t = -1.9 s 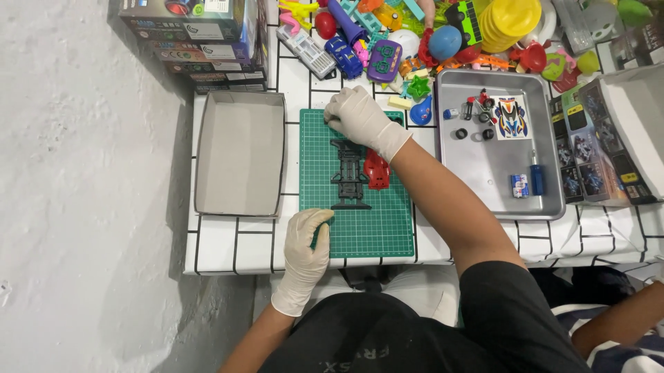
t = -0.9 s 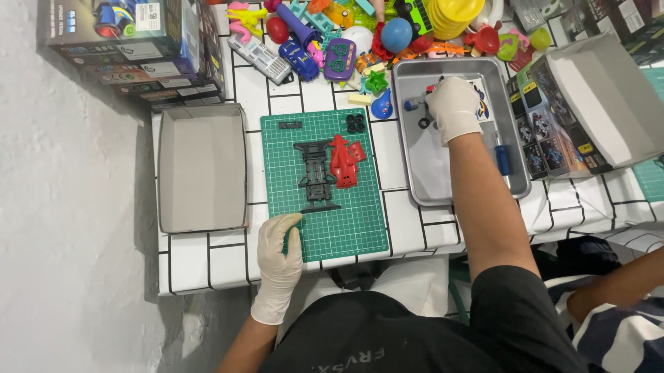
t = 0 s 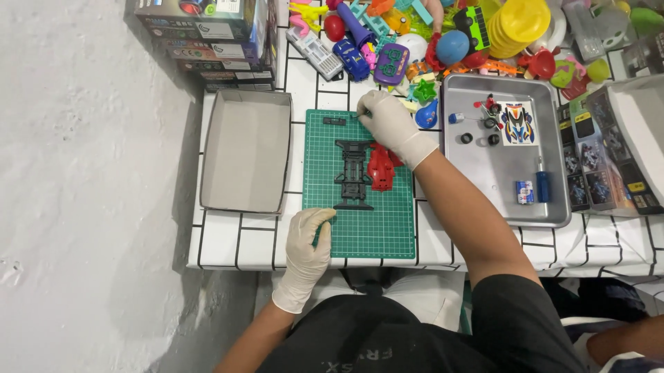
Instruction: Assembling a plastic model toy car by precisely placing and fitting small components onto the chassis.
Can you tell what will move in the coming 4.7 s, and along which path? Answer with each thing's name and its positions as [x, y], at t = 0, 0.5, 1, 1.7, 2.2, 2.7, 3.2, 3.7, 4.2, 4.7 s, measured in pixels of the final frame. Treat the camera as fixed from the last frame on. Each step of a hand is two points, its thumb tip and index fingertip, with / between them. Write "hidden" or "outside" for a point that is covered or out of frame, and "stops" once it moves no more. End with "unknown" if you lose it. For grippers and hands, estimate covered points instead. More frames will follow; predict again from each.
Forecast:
black rubber tire: [466, 138] [466, 138] [466, 138] [466, 138] [466, 138] [486, 141] [494, 157] [496, 172] [441, 142] [400, 112]
black rubber tire: [493, 139] [493, 139] [493, 139] hidden hidden [499, 134] [500, 153] [502, 169] [451, 142] [377, 118]
left hand: [327, 219]/[333, 215] [327, 219]/[334, 215] [327, 220]/[335, 216] [328, 221]/[335, 212] [330, 216]/[335, 210] [333, 216]/[336, 209] [338, 212]/[342, 203] [374, 198]/[380, 187] [398, 159]/[400, 137] [381, 126]/[381, 110]
right hand: [363, 120]/[362, 116] [361, 123]/[362, 119] [355, 118]/[355, 117] [423, 79]/[419, 71] [468, 141]/[467, 129] [493, 140]/[494, 127] [494, 160]/[493, 148] [495, 176]/[495, 165] [441, 153]/[438, 131] [393, 126]/[391, 104]

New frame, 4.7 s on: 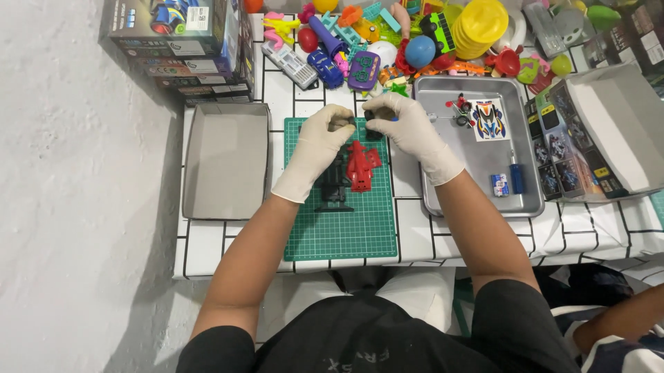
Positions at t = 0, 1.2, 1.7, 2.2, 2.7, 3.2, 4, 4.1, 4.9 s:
black rubber tire: [370, 114] [361, 125] stops
pair of black rubber tires: [463, 115] [463, 115] [463, 115] [469, 111] [467, 102] [446, 95] [361, 129] [359, 129] [357, 134]
left hand: [354, 128]/[353, 114] [344, 127]/[349, 122] [345, 130]/[350, 122] [343, 132]/[344, 117] [350, 135]/[350, 121] [354, 133]/[355, 116] [346, 136]/[349, 125] stops
right hand: [365, 129]/[362, 107] [381, 113]/[381, 102] [396, 139]/[394, 130] [467, 120]/[465, 110] [467, 105]/[466, 97] [443, 102]/[443, 87] [365, 135]/[357, 122] [364, 137]/[359, 126] [373, 137]/[370, 125]

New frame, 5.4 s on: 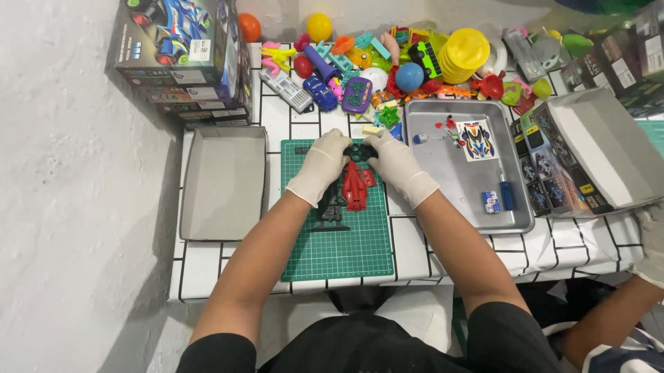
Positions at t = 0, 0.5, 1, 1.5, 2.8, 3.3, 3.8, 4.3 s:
small silver and blue motor: [420, 138] [420, 138] [420, 138] [420, 139] [369, 213] [348, 239] stops
left hand: [346, 158]/[350, 147] [347, 158]/[351, 149] [347, 156]/[351, 145] [348, 172]/[347, 156] [316, 223]/[310, 211] stops
right hand: [373, 161]/[366, 145] [369, 159]/[363, 144] [368, 158]/[363, 140] [427, 141]/[425, 131] [371, 217]/[364, 199] [350, 246]/[343, 229] [352, 243]/[349, 237] [357, 243]/[355, 232]

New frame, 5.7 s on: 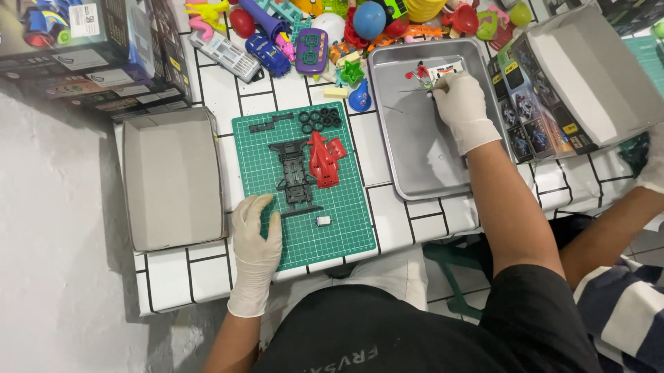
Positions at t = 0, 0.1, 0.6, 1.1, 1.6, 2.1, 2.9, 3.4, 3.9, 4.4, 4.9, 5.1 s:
tiny black plastic switch piece: [432, 90] [432, 90] [409, 90] [286, 119] [282, 122] stops
small green gear: [425, 90] [425, 90] [425, 90] [425, 90] [425, 90] [425, 90] [421, 83] [426, 109] [423, 120] [414, 120] [321, 203] [317, 207]
right hand: [440, 90]/[437, 85] [439, 92]/[434, 87] [414, 95]/[410, 86] [292, 124]/[294, 122] [287, 119]/[287, 116] [428, 101]/[425, 93] [430, 93]/[424, 77] [435, 111]/[429, 102] [428, 118]/[424, 111] [417, 123]/[413, 112] [330, 206]/[320, 199] [315, 223]/[308, 219]

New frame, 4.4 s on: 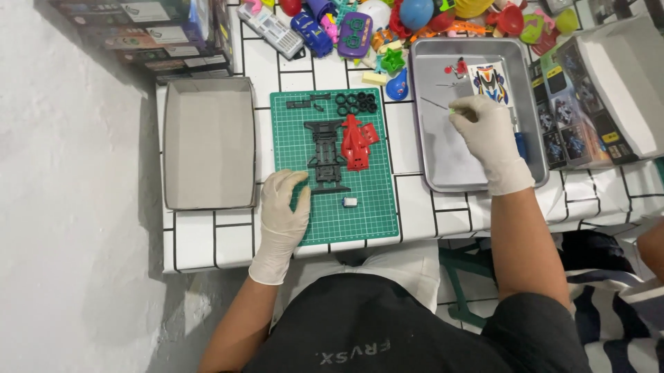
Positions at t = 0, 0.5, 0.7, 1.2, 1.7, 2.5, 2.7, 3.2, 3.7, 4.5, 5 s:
small green gear: [452, 112] [355, 181] [349, 185] [337, 193] [327, 200] stops
thin metal axle rods: [435, 102] [435, 102] [435, 102] [435, 102] [435, 102] [435, 102] [435, 102] [435, 102] [429, 95] [440, 83] [368, 173]
left hand: [307, 187]/[305, 177] [307, 187]/[304, 178] [308, 187]/[305, 178] [309, 188]/[306, 180] [309, 187]/[307, 179] [304, 186]/[306, 175] [304, 187]/[305, 176] [304, 187]/[305, 175] [304, 186]/[306, 175] [304, 187]/[306, 174] [377, 216]/[361, 152]
right hand: [451, 117]/[450, 106] [361, 187]/[351, 179] [343, 203]/[336, 198] [339, 205]/[332, 202] [340, 208]/[333, 203] [451, 84]/[447, 86] [447, 83]/[447, 89] [453, 73]/[456, 82] [433, 97]/[428, 92] [442, 89]/[440, 90] [378, 164]/[371, 167]

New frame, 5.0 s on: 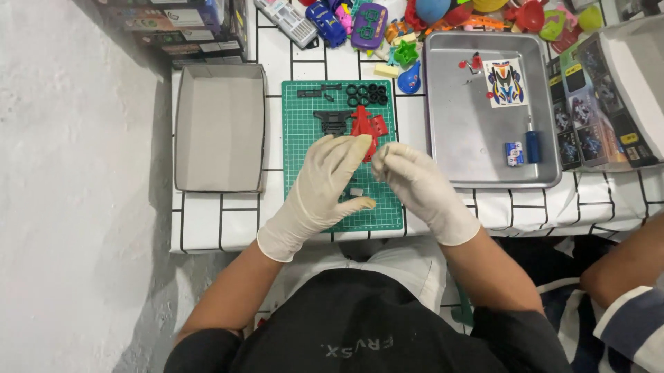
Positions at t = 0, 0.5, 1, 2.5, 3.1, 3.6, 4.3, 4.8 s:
thin metal axle rods: [375, 164] [364, 183] [354, 186] [302, 170] stops
left hand: [382, 207]/[369, 141] [374, 215]/[371, 153] [366, 212]/[359, 157] [312, 188]/[295, 151] [313, 188]/[295, 150] stops
right hand: [385, 156]/[378, 158] [363, 175]/[361, 174] [352, 175]/[355, 179] [386, 180]/[379, 173] [385, 180]/[378, 174] [384, 180]/[377, 175] [384, 181]/[377, 176] [470, 119]/[468, 109]

